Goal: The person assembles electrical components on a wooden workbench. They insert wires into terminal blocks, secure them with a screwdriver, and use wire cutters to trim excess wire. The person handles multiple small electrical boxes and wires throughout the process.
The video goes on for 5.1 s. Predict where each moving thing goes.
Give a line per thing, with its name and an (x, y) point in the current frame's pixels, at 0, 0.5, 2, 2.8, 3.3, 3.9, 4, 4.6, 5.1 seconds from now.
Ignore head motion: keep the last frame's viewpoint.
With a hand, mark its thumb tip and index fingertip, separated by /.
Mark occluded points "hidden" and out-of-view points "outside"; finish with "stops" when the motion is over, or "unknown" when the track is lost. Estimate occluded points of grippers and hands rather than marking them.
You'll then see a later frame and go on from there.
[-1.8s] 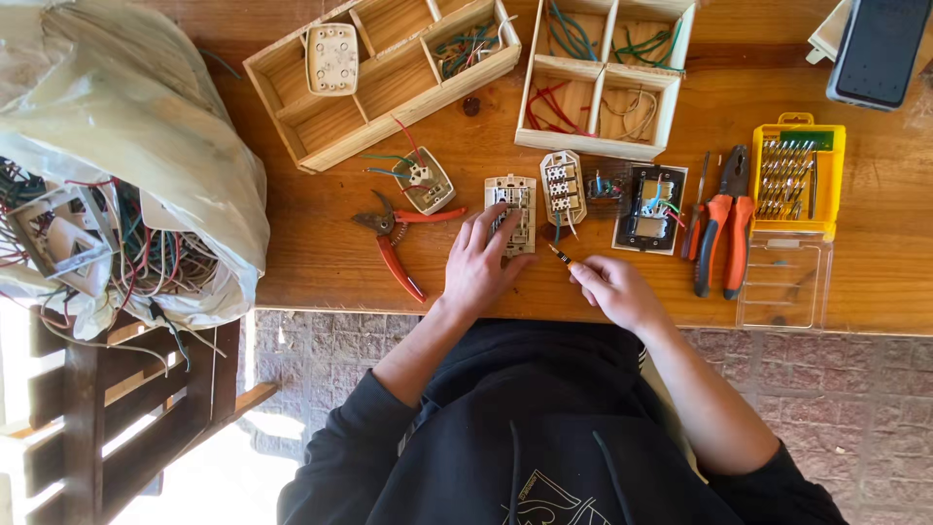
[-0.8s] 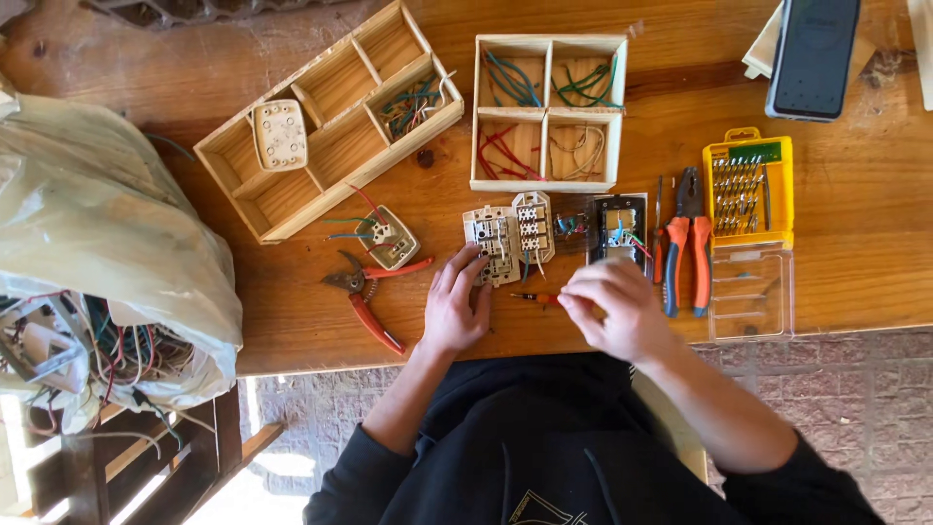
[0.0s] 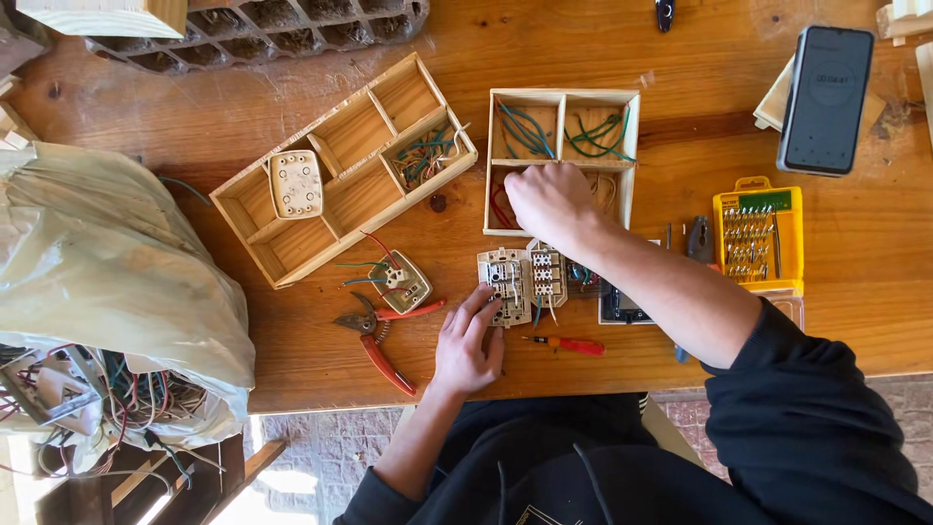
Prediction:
short red wire: hidden hidden (541, 261) (520, 352) (527, 366) (523, 368) (522, 367) (528, 362) (529, 363)
left hand: (496, 329)/(499, 302) (495, 330)/(498, 303) (479, 325)/(483, 299) (482, 350)/(482, 351) (520, 372)/(520, 362) (514, 364)/(513, 362) (515, 365)/(511, 366) (521, 369)/(521, 363) (522, 371)/(525, 363)
right hand: (527, 201)/(530, 203) (519, 206)/(523, 211) (556, 256)/(548, 264) (550, 363)/(549, 355) (537, 364)/(541, 363) (527, 370)/(532, 368) (526, 372)/(529, 370) (528, 362)/(533, 360) (529, 360)/(534, 359)

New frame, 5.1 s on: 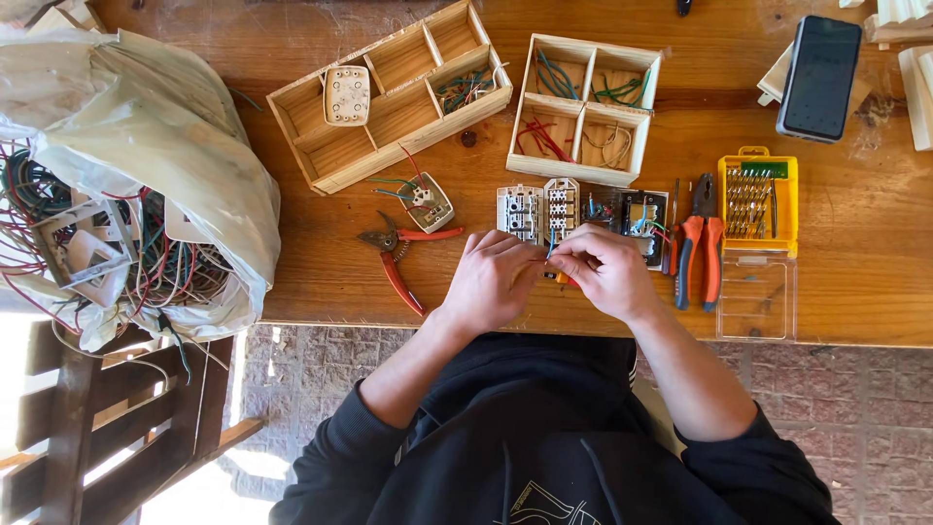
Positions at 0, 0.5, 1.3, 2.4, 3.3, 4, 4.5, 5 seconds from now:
short red wire: (548, 260) (550, 259) (544, 254) (537, 254) (568, 208) (545, 216) (538, 215) (532, 211)
left hand: (541, 267)/(544, 260) (542, 269)/(542, 266) (536, 261)/(534, 258) (528, 259)/(531, 257) (522, 252)/(516, 219) (519, 258)/(516, 229) (514, 263)/(515, 234) (512, 264)/(516, 234)
right hand: (549, 255)/(554, 255) (550, 252)/(556, 252) (549, 258)/(543, 250) (555, 245)/(554, 241) (558, 210)/(553, 203) (533, 212)/(524, 207) stops

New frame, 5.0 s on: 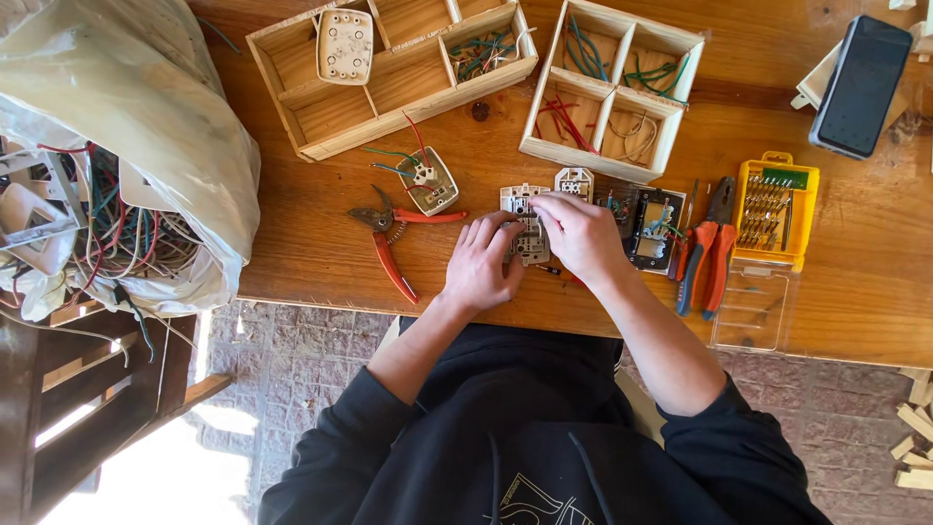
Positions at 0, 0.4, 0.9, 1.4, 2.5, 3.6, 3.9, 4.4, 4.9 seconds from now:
short red wire: (544, 203) (538, 197) (534, 183) (542, 190) hidden hidden hidden hidden hidden
right hand: (539, 208)/(530, 199) (542, 207)/(532, 201) (532, 199)/(539, 207) (526, 199)/(536, 205) (544, 197)/(553, 203) (530, 217)/(531, 215) (524, 217)/(539, 218) (550, 205)/(537, 218) (523, 211)/(526, 217)

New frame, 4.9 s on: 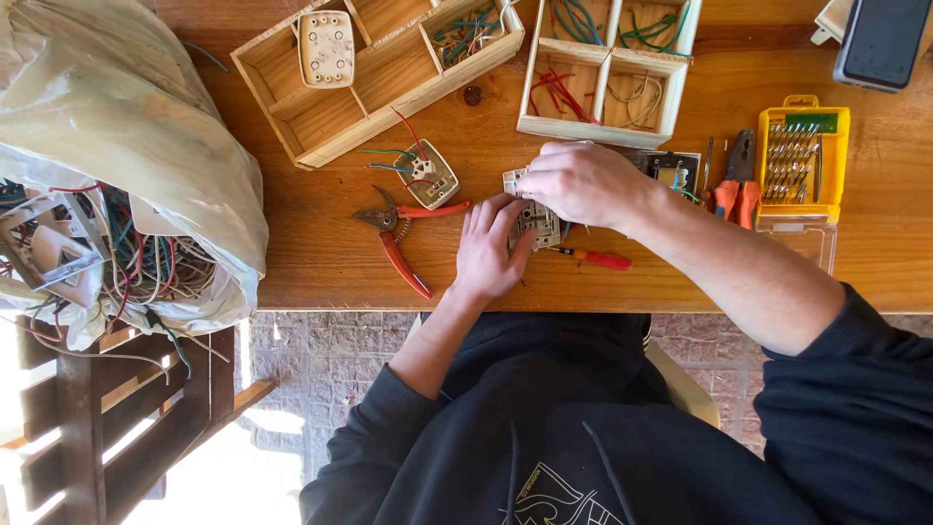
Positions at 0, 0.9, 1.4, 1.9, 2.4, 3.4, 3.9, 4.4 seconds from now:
red-handled screwdriver: (595, 257) (586, 262) (587, 226) (581, 219) (580, 220) (583, 218) (580, 219) (569, 242)
beige rectangular switch block: (531, 210) (528, 229) (528, 229) (530, 229) (529, 230) (527, 229) (528, 230) (513, 244)
short red wire: hidden (521, 214) (521, 216) (521, 214) (518, 215) (519, 212) (519, 213) (504, 226)
left hand: (534, 231)/(525, 202) (531, 212)/(531, 209) (530, 213)/(530, 207) (531, 213)/(530, 207) (529, 213)/(530, 208) (529, 211)/(530, 209) (526, 211)/(529, 210) (512, 225)/(512, 222)
right hand: (525, 194)/(529, 200) (595, 278)/(595, 256) (590, 235)/(589, 222) (584, 226)/(581, 214) (579, 230)/(592, 210) (582, 232)/(590, 211) (581, 217)/(583, 214) (572, 250)/(572, 235)

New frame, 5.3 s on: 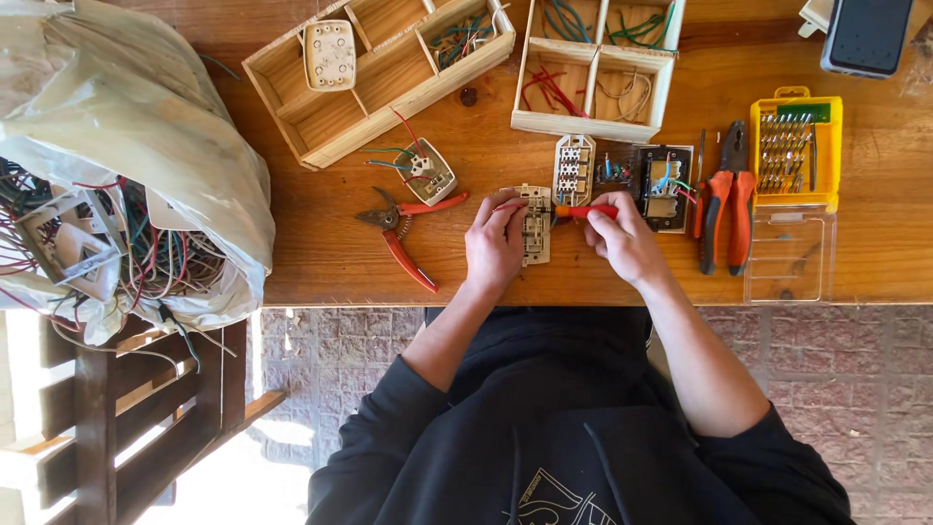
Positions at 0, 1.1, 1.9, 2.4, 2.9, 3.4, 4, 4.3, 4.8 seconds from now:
right hand: (592, 214)/(591, 210) (591, 211)/(588, 205) (589, 215)/(586, 207) (589, 215)/(586, 209) (590, 211)/(584, 214) (595, 199)/(594, 239) (590, 197)/(591, 226) (585, 213)/(586, 211) (585, 202)/(585, 233)

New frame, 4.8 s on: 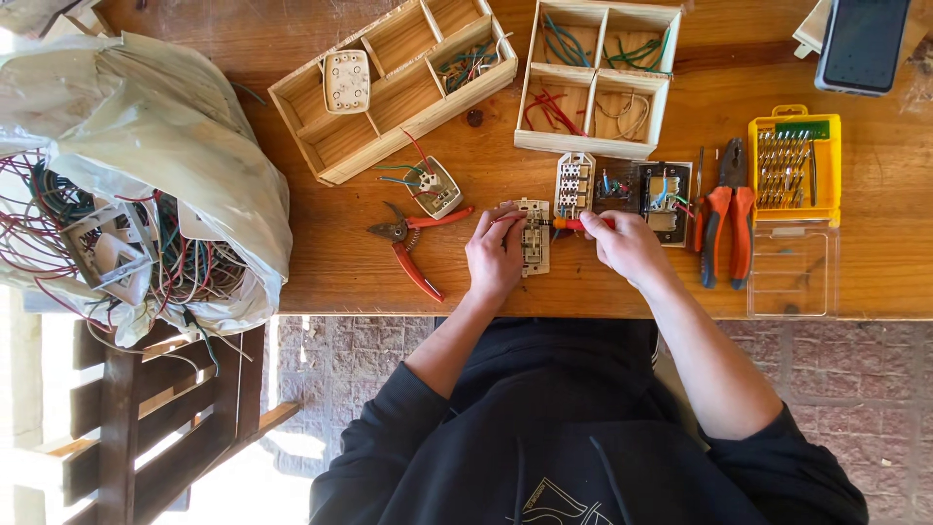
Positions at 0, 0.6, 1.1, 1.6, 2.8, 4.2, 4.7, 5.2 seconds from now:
red-handled screwdriver: (574, 225) (578, 228) (595, 237) (599, 254) (589, 236) stops
beige rectangular switch block: (529, 236) (529, 237) (529, 237) (528, 237) (522, 209) (519, 208) stops
short red wire: (510, 217) (510, 220) (509, 218) hidden (504, 195) stops
short red wire: hidden hidden hidden hidden hidden (546, 165) (556, 243) (565, 278)
left hand: (523, 218)/(524, 218) (523, 218)/(526, 217) (524, 219)/(526, 215) (523, 225)/(529, 213) (520, 220)/(511, 190) (519, 220)/(510, 191) (503, 242)/(506, 238) (558, 282)/(561, 276)
right hand: (585, 214)/(586, 245) (589, 212)/(600, 249) (601, 237)/(606, 256) (602, 265)/(611, 248) (578, 123)/(571, 126) (555, 167)/(549, 166) (568, 245)/(563, 243) (571, 281)/(564, 277)

